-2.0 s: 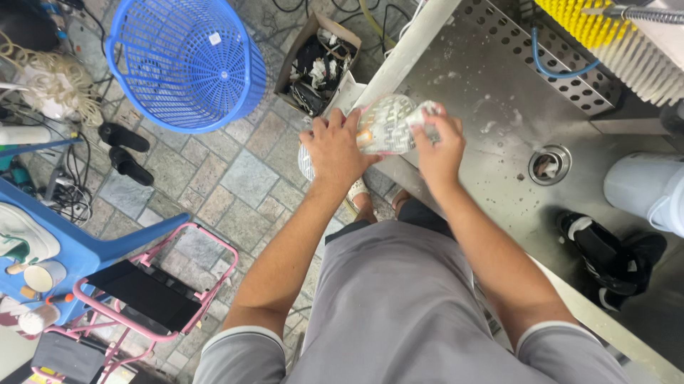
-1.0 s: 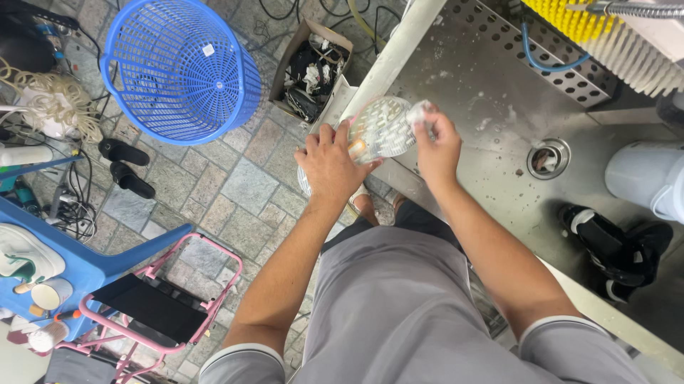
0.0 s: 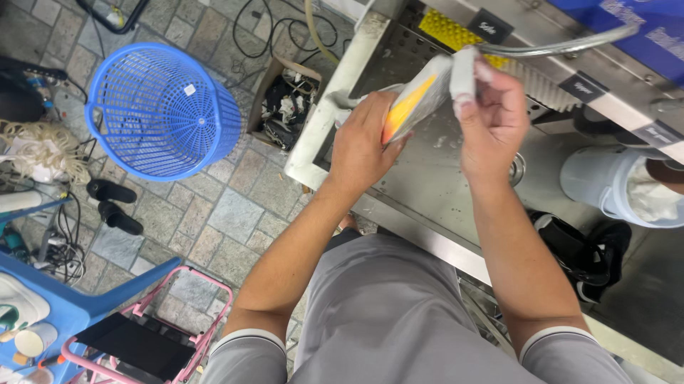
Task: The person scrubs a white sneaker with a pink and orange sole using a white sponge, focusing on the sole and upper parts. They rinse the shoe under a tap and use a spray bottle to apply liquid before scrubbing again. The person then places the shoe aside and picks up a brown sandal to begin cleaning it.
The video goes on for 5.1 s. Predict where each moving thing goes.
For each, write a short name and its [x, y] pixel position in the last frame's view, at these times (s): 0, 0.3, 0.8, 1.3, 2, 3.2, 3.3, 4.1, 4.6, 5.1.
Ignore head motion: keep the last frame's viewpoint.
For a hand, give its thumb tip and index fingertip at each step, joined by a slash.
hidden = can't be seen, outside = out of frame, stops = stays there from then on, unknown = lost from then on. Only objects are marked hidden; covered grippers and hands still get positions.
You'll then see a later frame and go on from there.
white sneaker with pink and orange sole: [404, 107] [400, 125] [399, 133] [403, 142] [413, 154] [406, 157] [408, 150] [416, 142] [412, 146] [413, 151]
white sponge: [463, 77] [432, 112] [434, 115] [427, 127] [428, 115] [410, 118] [427, 103] [464, 152] stops
left hand: [409, 137]/[398, 95] [407, 150]/[405, 125] [402, 160]/[401, 135] [416, 154]/[404, 117] [418, 161]/[404, 132] [410, 159]/[399, 127] [417, 159]/[395, 134] [404, 137]/[387, 113] [403, 118]/[365, 94] [384, 102]/[371, 97]
right hand: [464, 97]/[481, 72] [428, 129]/[444, 111] [427, 131]/[438, 115] [422, 145]/[424, 127] [419, 132]/[428, 122] [407, 136]/[413, 122] [423, 119]/[430, 108] [482, 144]/[458, 139] [482, 145]/[465, 139] [484, 144]/[470, 137]

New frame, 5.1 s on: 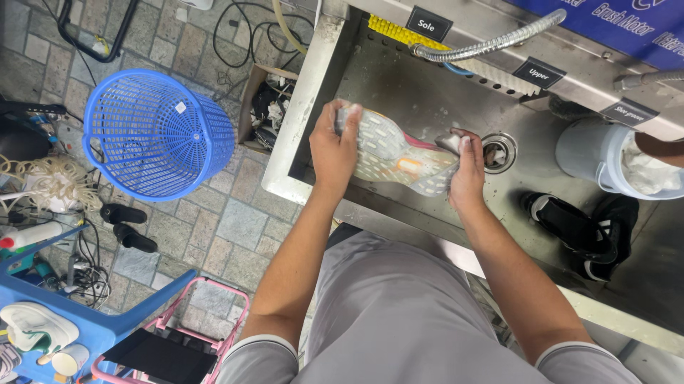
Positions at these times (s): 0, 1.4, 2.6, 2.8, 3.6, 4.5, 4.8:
white sneaker with pink and orange sole: [395, 153] [340, 164] [324, 165] [329, 164] [327, 161] [326, 163] [322, 163]
white sponge: [451, 143] [385, 117] [337, 148] [352, 126] [368, 144] [340, 151] [350, 124]
left hand: [357, 109]/[346, 104] [320, 213]/[297, 182] [327, 211]/[299, 188] [330, 215]/[301, 191] [328, 215]/[298, 190] [329, 211]/[305, 193] [327, 211]/[295, 188]
right hand: [469, 139]/[455, 133] [402, 117]/[391, 109] [338, 171]/[335, 155] [352, 144]/[349, 129] [385, 135]/[374, 129] [344, 174]/[331, 158] [351, 141]/[345, 123]

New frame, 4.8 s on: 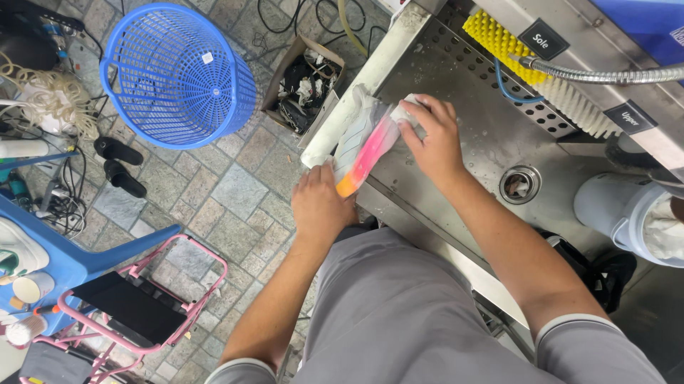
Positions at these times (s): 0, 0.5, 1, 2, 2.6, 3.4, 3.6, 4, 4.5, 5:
white sneaker with pink and orange sole: [363, 142] [365, 120] [360, 101] [353, 116] [355, 121] [346, 116] [356, 95] [393, 96] [398, 111] [381, 120]
white sponge: [405, 110] [374, 141] [350, 164] [388, 75] [402, 79] [406, 89] [392, 94] [435, 67] [443, 111] [421, 118]
left hand: [354, 193]/[329, 160] [351, 185]/[337, 161] [344, 169]/[336, 146] [335, 182]/[328, 157] [329, 185]/[324, 164] [328, 179]/[318, 131] [362, 136]/[335, 101] [392, 129]/[370, 68] [408, 145]/[414, 86] [394, 156]/[365, 134]
right hand: [400, 127]/[401, 107] [373, 153]/[376, 130] [354, 180]/[346, 161] [388, 94]/[383, 77] [397, 91]/[399, 74] [410, 99]/[411, 79] [387, 108]/[394, 86] [433, 81]/[434, 59] [436, 142]/[444, 116] [420, 134]/[424, 112]

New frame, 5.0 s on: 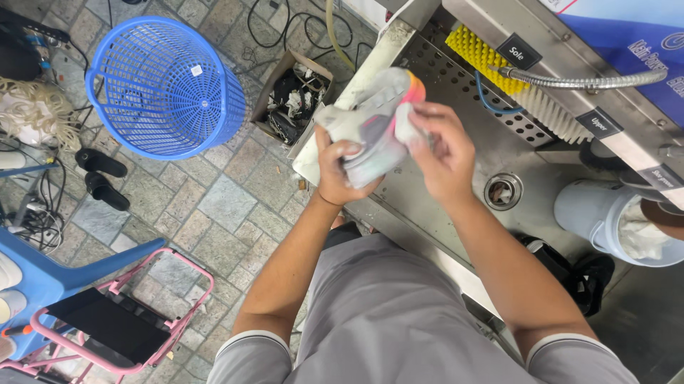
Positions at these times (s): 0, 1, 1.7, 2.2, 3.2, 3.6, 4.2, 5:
white sneaker with pink and orange sole: [372, 128] [323, 179] [313, 168] [314, 167] [316, 177] [317, 172] [318, 172] [322, 166]
white sponge: [409, 126] [358, 154] [320, 179] [344, 147] [352, 139] [360, 118] [328, 198] [308, 199]
left hand: [385, 163]/[357, 141] [308, 230]/[297, 177] [293, 225]/[283, 179] [296, 225]/[285, 181] [291, 233]/[284, 188] [292, 232]/[283, 188] [316, 220]/[288, 157] [320, 229]/[289, 171]
right hand: [409, 141]/[412, 120] [350, 168]/[356, 153] [320, 195]/[313, 181] [334, 166]/[330, 151] [349, 151]/[347, 135] [363, 118]/[361, 111] [324, 211]/[326, 194] [308, 213]/[304, 197]

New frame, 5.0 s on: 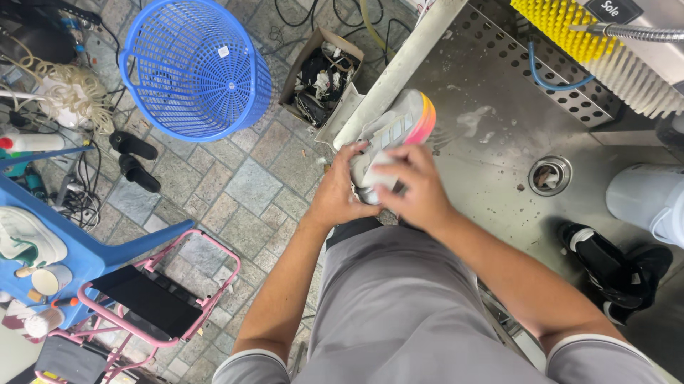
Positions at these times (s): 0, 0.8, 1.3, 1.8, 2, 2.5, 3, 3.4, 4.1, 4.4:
white sneaker with pink and orange sole: [395, 139] [393, 156] [388, 154] [382, 118] [380, 122] [382, 120] [363, 129] [363, 133] [367, 120] [371, 120]
white sponge: [382, 173] [427, 130] [414, 130] [383, 143] [394, 130] [387, 159] [402, 124] [416, 104] [425, 93] [369, 148]
left hand: [386, 205]/[361, 143] [396, 171]/[372, 169] [379, 186]/[372, 158] [370, 183]/[376, 140] [367, 188]/[368, 141] [362, 190]/[366, 150] [337, 195]/[359, 168] [334, 170]/[329, 158] [350, 180]/[308, 128] [351, 180]/[314, 129]
right hand: [379, 188]/[378, 171] [418, 142]/[432, 124] [407, 142]/[416, 123] [381, 159]/[380, 139] [391, 149]/[389, 130] [387, 179]/[382, 162] [403, 144]/[398, 131] [411, 121]/[417, 98] [415, 104]/[428, 82] [365, 168]/[365, 145]

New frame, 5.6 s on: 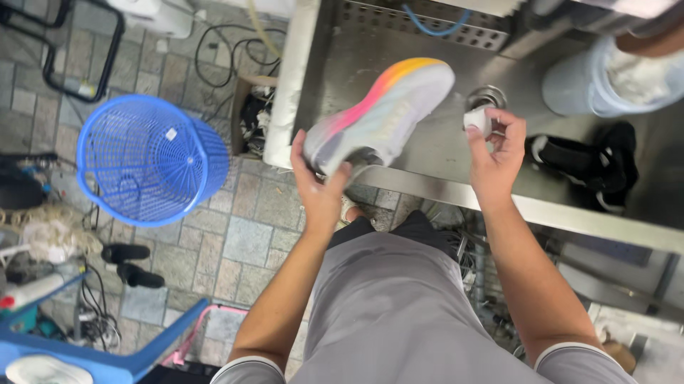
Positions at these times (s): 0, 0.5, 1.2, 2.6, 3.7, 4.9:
white sneaker with pink and orange sole: [379, 115] [580, 152] [682, 215] hidden hidden outside
white sponge: [477, 121] [537, 273] outside [477, 369] outside [601, 355]
white sneaker with pink and orange sole: hidden outside outside [546, 302] outside [643, 254]
left hand: [348, 168]/[304, 133] [505, 128]/[495, 131] [635, 200]/[622, 179] [541, 315]/[526, 302] outside [657, 315]/[681, 263]
right hand: [467, 130]/[485, 115] [541, 280]/[552, 271] outside [480, 368]/[479, 365] outside [602, 355]/[611, 345]

